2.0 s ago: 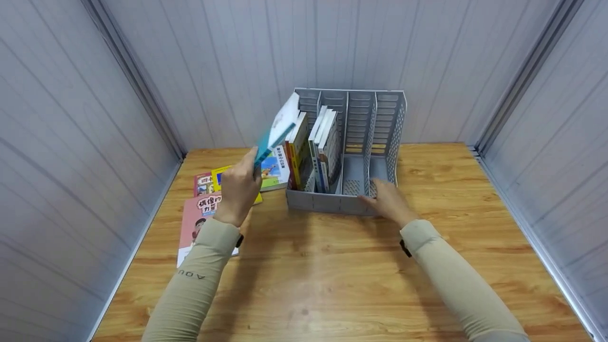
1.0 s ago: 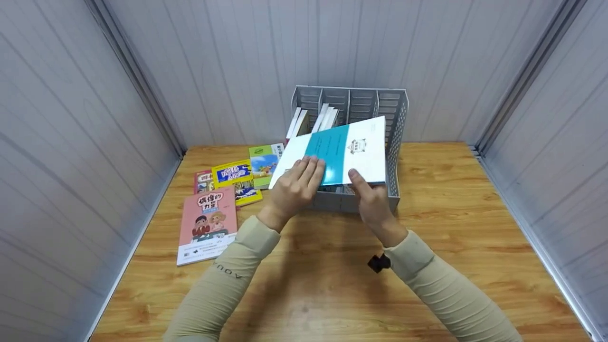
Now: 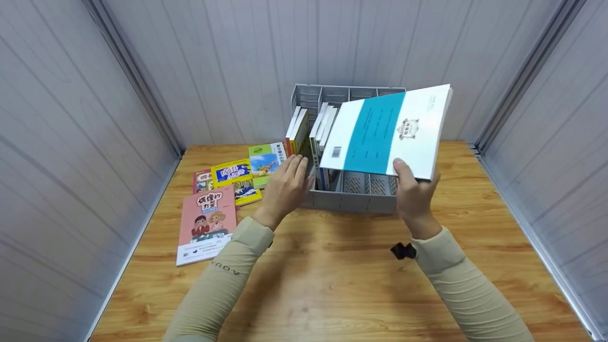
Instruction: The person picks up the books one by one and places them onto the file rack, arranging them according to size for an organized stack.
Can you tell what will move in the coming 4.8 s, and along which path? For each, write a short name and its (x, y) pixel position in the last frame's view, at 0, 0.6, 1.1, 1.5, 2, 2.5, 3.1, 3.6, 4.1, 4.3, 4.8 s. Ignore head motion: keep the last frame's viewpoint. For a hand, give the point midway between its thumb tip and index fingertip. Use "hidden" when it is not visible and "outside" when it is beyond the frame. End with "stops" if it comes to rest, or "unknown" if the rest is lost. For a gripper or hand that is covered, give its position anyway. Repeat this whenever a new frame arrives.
white book with teal band: (385, 132) (381, 137) (364, 144) (355, 144) (351, 143) stops
left hand: (307, 165) (305, 184) (305, 190) (303, 192) (303, 193) (303, 192) (301, 188) (258, 190) (214, 203) (204, 211) (196, 228)
right hand: (401, 147) (380, 152) (362, 154) (355, 148) (351, 142) (344, 142) (353, 138) (364, 149) (365, 171) (366, 180) (364, 194)

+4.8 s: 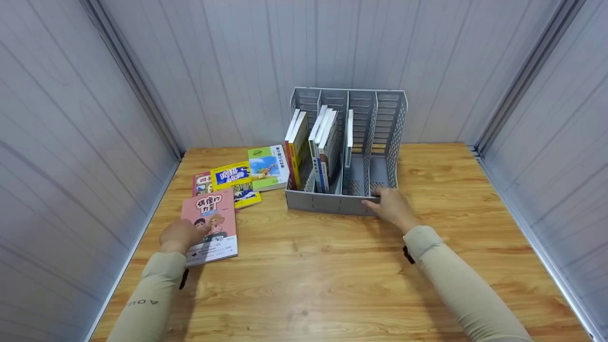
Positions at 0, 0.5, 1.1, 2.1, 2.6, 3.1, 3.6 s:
pink book with two cartoon children: (209, 226) (209, 226) (210, 226) (216, 213) (229, 194) (237, 167) hidden
left hand: (196, 231) (196, 236) (196, 241) (195, 214) (212, 196) (227, 178) unknown
right hand: (364, 196) (363, 199) (363, 200) (364, 202) (365, 202) (363, 181) unknown

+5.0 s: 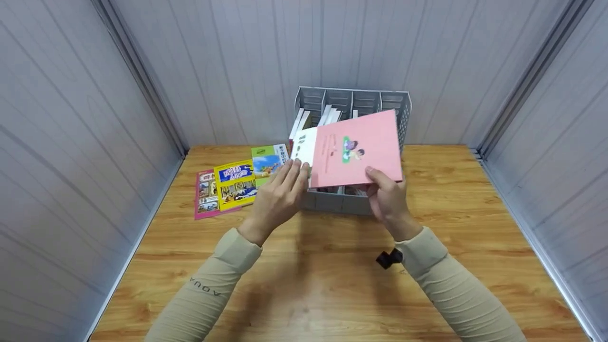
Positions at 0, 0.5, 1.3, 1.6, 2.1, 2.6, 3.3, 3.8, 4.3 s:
pink book with two cartoon children: (349, 152) (388, 134) (388, 141) (378, 145) (368, 148) (361, 145) (355, 148) stops
left hand: (304, 172) (300, 172) (304, 188) (305, 191) (304, 193) (303, 193) (304, 193) (304, 191) (286, 181)
right hand: (367, 158) (405, 146) (388, 153) (377, 153) (364, 153) (355, 152) (349, 154) (350, 156) (362, 169)

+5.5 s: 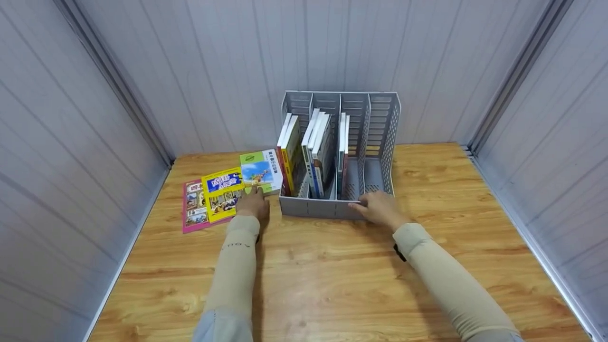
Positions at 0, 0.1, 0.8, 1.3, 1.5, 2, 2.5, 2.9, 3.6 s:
green book: (261, 172) (261, 173) (260, 187) (261, 188) (260, 187) (263, 180) (263, 166) (256, 150) hidden
left hand: (261, 192) (261, 194) (252, 198) (249, 200) (251, 200) (258, 186) (253, 176) (247, 170) unknown

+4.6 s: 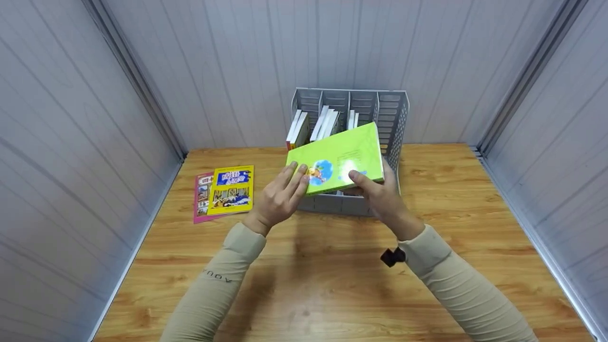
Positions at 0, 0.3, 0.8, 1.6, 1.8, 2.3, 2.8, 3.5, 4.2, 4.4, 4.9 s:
green book: (336, 161) (340, 160) (374, 139) (406, 143) (406, 147) (390, 160) (382, 154) stops
left hand: (303, 179) (307, 176) (302, 169) (309, 189) (309, 193) (304, 193) (304, 193) (305, 193) (305, 194) (304, 192) (292, 187)
right hand: (349, 159) (357, 159) (392, 148) (407, 150) (407, 152) (392, 162) (381, 152) (375, 149) (377, 144) (381, 143) (379, 159)

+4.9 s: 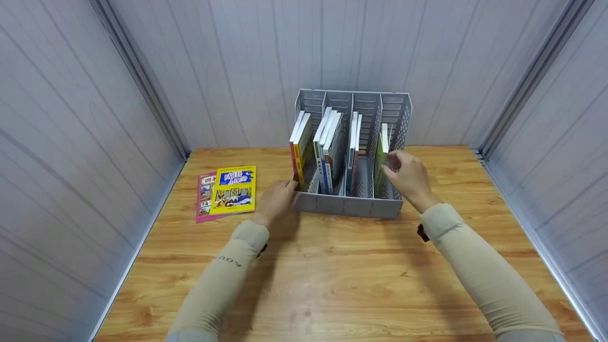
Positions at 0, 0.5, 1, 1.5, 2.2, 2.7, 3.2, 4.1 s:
yellow book with blue title: (234, 189) (234, 189) (234, 189) (234, 189) (235, 189) (237, 190) (238, 191) (249, 179)
left hand: (295, 187) (253, 189) (223, 202) (225, 207) (226, 206) (225, 206) (229, 201) (239, 184)
right hand: (382, 160) (374, 186) (367, 198) (368, 200) stops

